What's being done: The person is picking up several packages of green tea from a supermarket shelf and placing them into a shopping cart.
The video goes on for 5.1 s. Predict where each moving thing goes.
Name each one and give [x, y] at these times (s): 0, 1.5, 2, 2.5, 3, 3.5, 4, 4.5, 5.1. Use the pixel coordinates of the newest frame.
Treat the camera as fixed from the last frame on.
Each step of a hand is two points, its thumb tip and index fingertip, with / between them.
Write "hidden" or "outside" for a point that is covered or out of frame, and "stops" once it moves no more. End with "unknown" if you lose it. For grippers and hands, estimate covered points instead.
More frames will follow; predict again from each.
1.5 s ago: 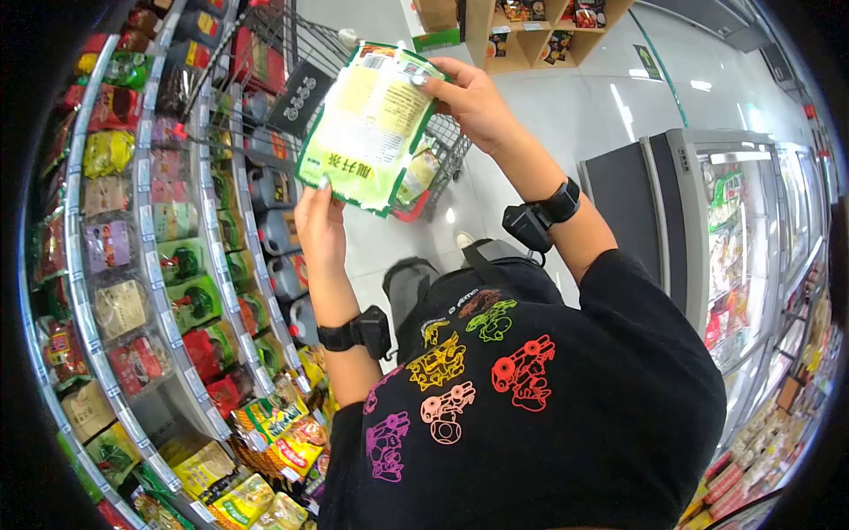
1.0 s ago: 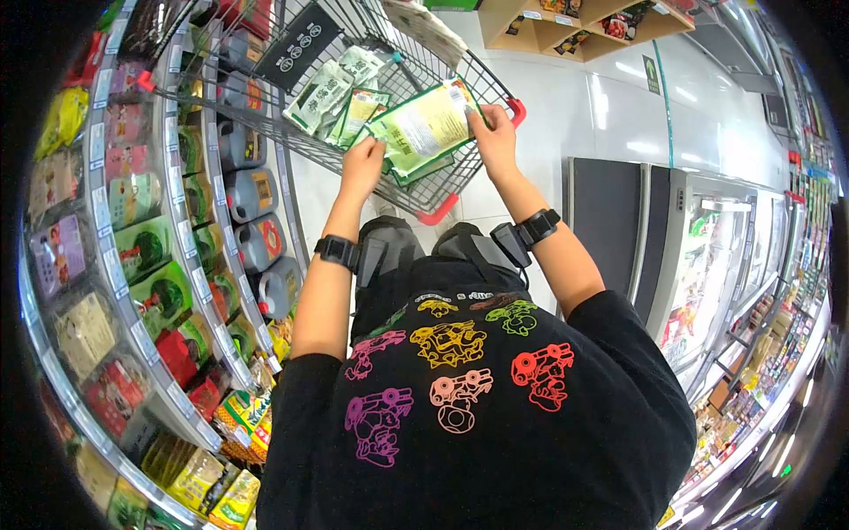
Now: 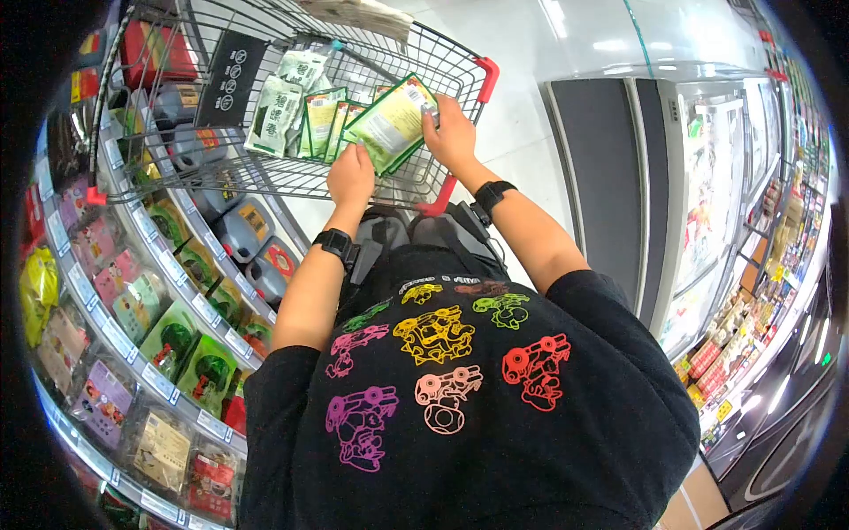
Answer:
green and yellow tea packet: [391, 125] [374, 150] [394, 153] [397, 146] stops
white and dark green tea packet: [275, 115] [275, 115] [275, 115] [277, 115] [280, 116] [292, 99] [363, 221] [280, 395] [278, 498]
left hand: [361, 147]/[358, 159] [352, 179]/[343, 175] [362, 117]/[344, 105] [253, 123]/[248, 122] [258, 124]/[251, 124] [263, 116]/[262, 120] [356, 292]/[349, 292] [318, 464]/[312, 459] [294, 515]/[293, 512]
right hand: [428, 116]/[438, 98] [428, 158]/[438, 146] [424, 121]/[452, 107] [285, 126]/[294, 127] [280, 123]/[286, 124] [307, 97]/[300, 97] [398, 216]/[380, 210] [287, 376]/[291, 371] [262, 502]/[262, 499]

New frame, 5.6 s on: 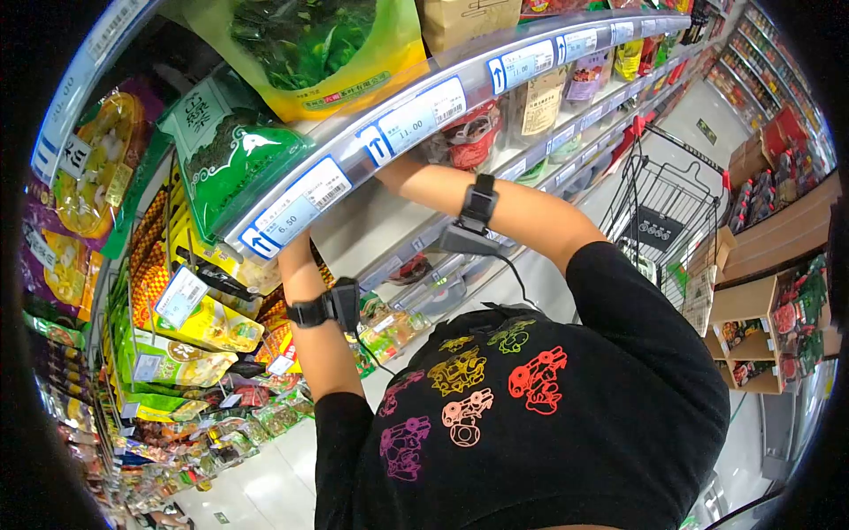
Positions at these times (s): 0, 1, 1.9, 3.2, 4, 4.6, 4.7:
left hand: [302, 192]/[291, 181] [303, 158]/[299, 149] [304, 167]/[307, 153] [666, 310]/[662, 313] [635, 303]/[629, 304] [628, 325]/[623, 324] [625, 328]/[621, 326]

